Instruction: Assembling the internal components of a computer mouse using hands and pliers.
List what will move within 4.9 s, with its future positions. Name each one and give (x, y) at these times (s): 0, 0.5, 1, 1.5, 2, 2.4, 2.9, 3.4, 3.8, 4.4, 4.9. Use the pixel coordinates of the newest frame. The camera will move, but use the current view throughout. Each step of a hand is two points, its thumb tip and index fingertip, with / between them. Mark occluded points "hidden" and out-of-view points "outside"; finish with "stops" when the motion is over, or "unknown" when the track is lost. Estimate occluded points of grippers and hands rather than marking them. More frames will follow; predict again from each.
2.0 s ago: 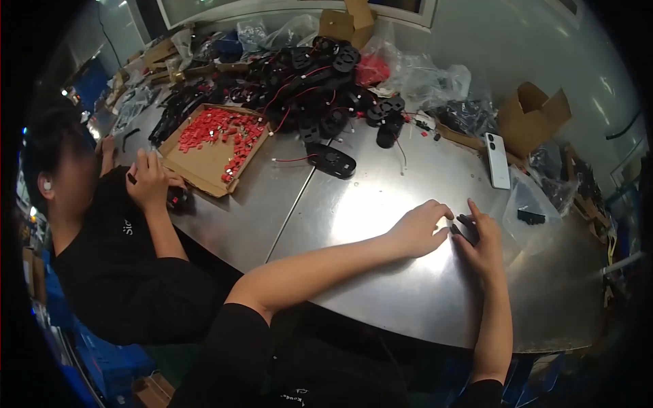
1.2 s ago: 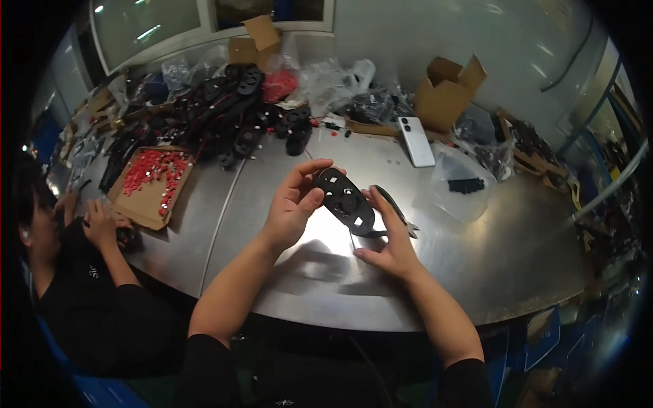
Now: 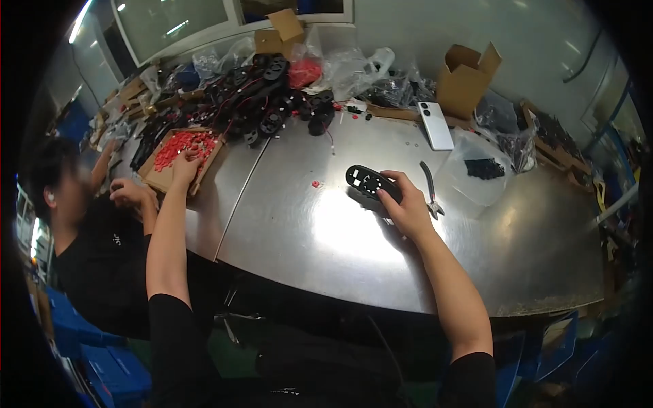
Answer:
black oval plastic housing with fan and red wire: (372, 185) (381, 177) (373, 194) (376, 194) (367, 194) (375, 195) (378, 193) (373, 194) (370, 199) (385, 200) (393, 201)
left hand: (201, 158)/(198, 155) (321, 140)/(320, 129) (344, 188)/(341, 172) (349, 188)/(352, 176) (345, 185)/(352, 174) (349, 190)/(351, 178) (349, 194)/(353, 180) (347, 204)/(350, 187) (352, 195)/(356, 184) (372, 191)/(377, 184) (379, 195)/(381, 187)
right hand: (380, 194)/(384, 177) (382, 193)/(392, 182) (378, 208)/(379, 196) (381, 206)/(370, 190) (362, 221)/(370, 198) (367, 222)/(363, 191) (369, 219)/(365, 196) (368, 219)/(373, 179) (360, 223)/(372, 181) (388, 221)/(393, 188) (398, 217)/(406, 193)

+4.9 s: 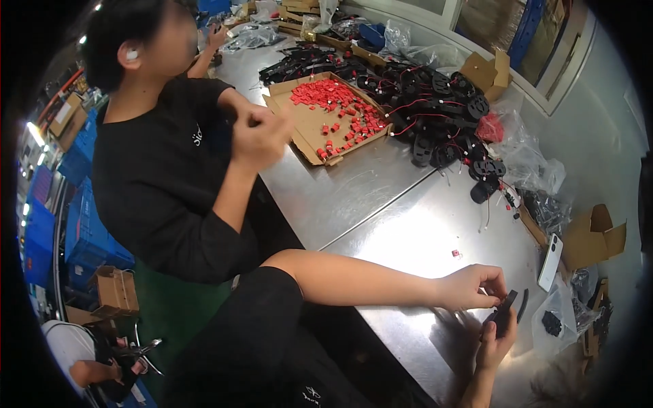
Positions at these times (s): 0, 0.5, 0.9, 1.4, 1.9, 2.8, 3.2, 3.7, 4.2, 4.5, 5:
black oval plastic housing with fan and red wire: (500, 315) (497, 313) (496, 313) (488, 311) (482, 308) (482, 313) (484, 314) (481, 312) stops
small red switch with metal pins: hidden (496, 290) hidden hidden hidden (483, 300) stops
left hand: (496, 303)/(500, 297) (496, 299)/(501, 291) (495, 296)/(496, 295) (490, 290)/(492, 292) (482, 283)/(486, 283) (480, 294)/(484, 285) (479, 285)/(484, 280) (479, 284)/(487, 283) (480, 288)/(487, 287) (480, 289)/(484, 286) (482, 283)/(485, 287)
right hand: (487, 323)/(500, 304) (485, 322)/(504, 300) (476, 321)/(500, 298) (470, 321)/(501, 295) (466, 321)/(498, 290) (464, 325)/(502, 298) (468, 328)/(509, 298) (464, 326)/(508, 295) (462, 326)/(503, 295) (461, 326)/(501, 294) (460, 326)/(496, 293)

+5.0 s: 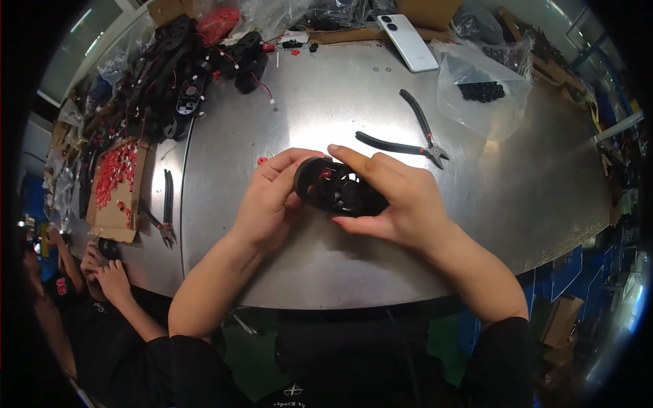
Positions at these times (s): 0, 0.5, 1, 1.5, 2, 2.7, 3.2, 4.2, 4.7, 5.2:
black oval plastic housing with fan and red wire: (341, 188) (351, 190) (354, 197) (352, 206) (356, 206) (355, 208) (353, 208) (360, 204) (353, 201) (343, 207)
small red switch with metal pins: (324, 174) (337, 179) (339, 187) (343, 193) (345, 194) (344, 196) (343, 195) (349, 193) (344, 187) (332, 192)
left hand: (306, 161)/(322, 156) (321, 160)/(335, 172) (323, 176)/(329, 172) (325, 178)/(341, 172) (327, 204)/(347, 174) (331, 203)/(351, 173) (334, 231)/(342, 179) (332, 208)/(344, 170) (327, 194)/(326, 174) (314, 197)/(307, 176)
right hand: (346, 218)/(336, 150) (351, 215)/(349, 165) (356, 221)/(353, 173) (356, 232)/(356, 180) (361, 230)/(356, 178) (362, 234)/(360, 182) (355, 236)/(355, 180) (364, 232)/(358, 180) (352, 228)/(356, 172) (342, 233)/(351, 180)

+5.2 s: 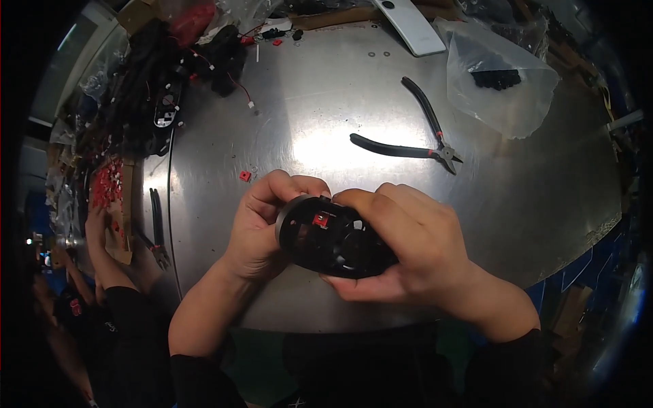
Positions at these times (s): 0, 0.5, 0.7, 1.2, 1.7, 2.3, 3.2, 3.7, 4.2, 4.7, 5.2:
black oval plastic housing with fan and red wire: (335, 238) (345, 211) (347, 208) (353, 221) (351, 227) (348, 221) (388, 203) (306, 260) hidden hidden hidden
small red switch with metal pins: (321, 220) (335, 194) (336, 191) (343, 206) (340, 211) (342, 210) hidden hidden hidden hidden hidden
cardboard tray of red switches: (110, 204) (110, 204) (110, 204) (110, 204) (110, 204) (110, 204) (110, 204) (110, 204) (118, 210) (130, 220) (150, 216)
left hand: (299, 231)/(292, 201) (317, 200)/(319, 183) (319, 198)/(322, 180) (322, 199)/(334, 184) (318, 196)/(324, 185) (338, 242)/(348, 194) (373, 223)/(385, 176) (245, 245)/(269, 201) (324, 211)/(332, 195) (371, 183)/(384, 164) (360, 214)/(373, 187)
right hand: (337, 263)/(343, 205) (344, 246)/(357, 193) (344, 243)/(357, 191) (356, 249)/(369, 204) (353, 253)/(363, 200) (361, 246)/(363, 191) (264, 176)/(268, 152) (109, 196)/(107, 190) (137, 251)/(143, 237) (152, 272)/(162, 261) (187, 270)/(199, 257)

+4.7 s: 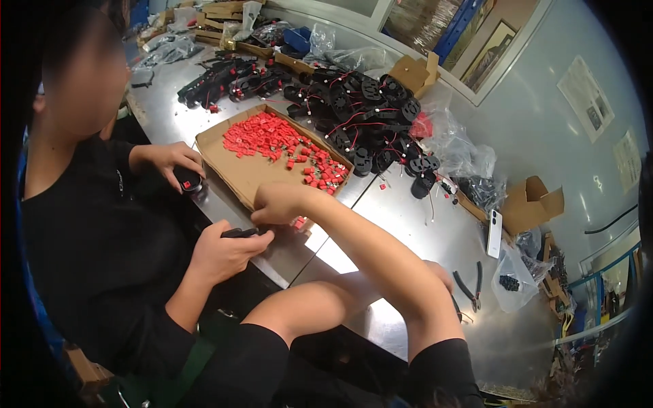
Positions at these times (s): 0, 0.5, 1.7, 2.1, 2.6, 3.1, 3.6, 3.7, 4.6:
small red square cap: hidden hidden hidden (466, 290) (461, 290) (460, 292) (452, 296) (453, 295) (457, 293)
cardboard tray of red switches: (273, 163) (309, 190) (321, 196) stops
left hand: (437, 296)/(446, 292) (439, 305)/(445, 298) (430, 309)/(448, 295) (434, 313)/(444, 295) (431, 315)/(446, 295) (431, 316)/(446, 295) (429, 316)/(446, 295) (430, 317)/(446, 295) (435, 314)/(446, 294)
right hand: (257, 217)/(268, 220) (312, 255)/(320, 254) (367, 223)/(366, 216) (461, 295)/(463, 287) (457, 298)/(459, 292) (455, 299)/(457, 293) (444, 307)/(449, 301) stops

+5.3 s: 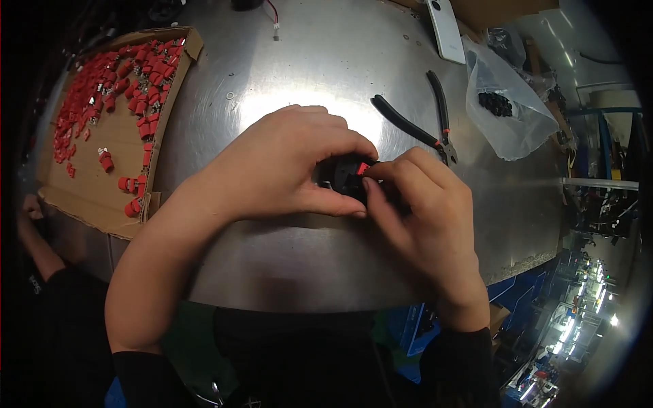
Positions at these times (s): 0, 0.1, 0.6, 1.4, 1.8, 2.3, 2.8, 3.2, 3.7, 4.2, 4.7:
black oval plastic housing with fan and red wire: (349, 178) (352, 180) (356, 180) (364, 191) (335, 179) (346, 160) (346, 154) (328, 183) (331, 188) (324, 180) (324, 177)
small red switch with metal pins: hidden hidden hidden (356, 165) (355, 153) (362, 151) (362, 156) (345, 190) (346, 195) (340, 190) (334, 190)
small red square cap: (363, 169) (363, 170) (359, 168) (356, 164) (355, 152) (362, 149) (363, 155) (345, 189) (346, 194) (340, 189) (334, 188)
left hand: (347, 208)/(368, 156) (346, 208)/(366, 157) (347, 209)/(362, 160) (335, 194)/(377, 131) (339, 144)/(354, 102) (354, 179)/(364, 119) (340, 175)/(359, 137) (318, 213)/(345, 165) (317, 207)/(352, 157) (342, 204)/(352, 146) (332, 211)/(352, 150)
right hand: (375, 184)/(378, 177) (385, 182)/(384, 175) (381, 184)/(371, 171) (374, 173)/(383, 172) (359, 165)/(364, 189) (374, 155)/(375, 180) (354, 162)/(369, 133) (384, 191)/(380, 165) (378, 213)/(359, 195) (370, 207)/(357, 191) (414, 115)/(438, 99)

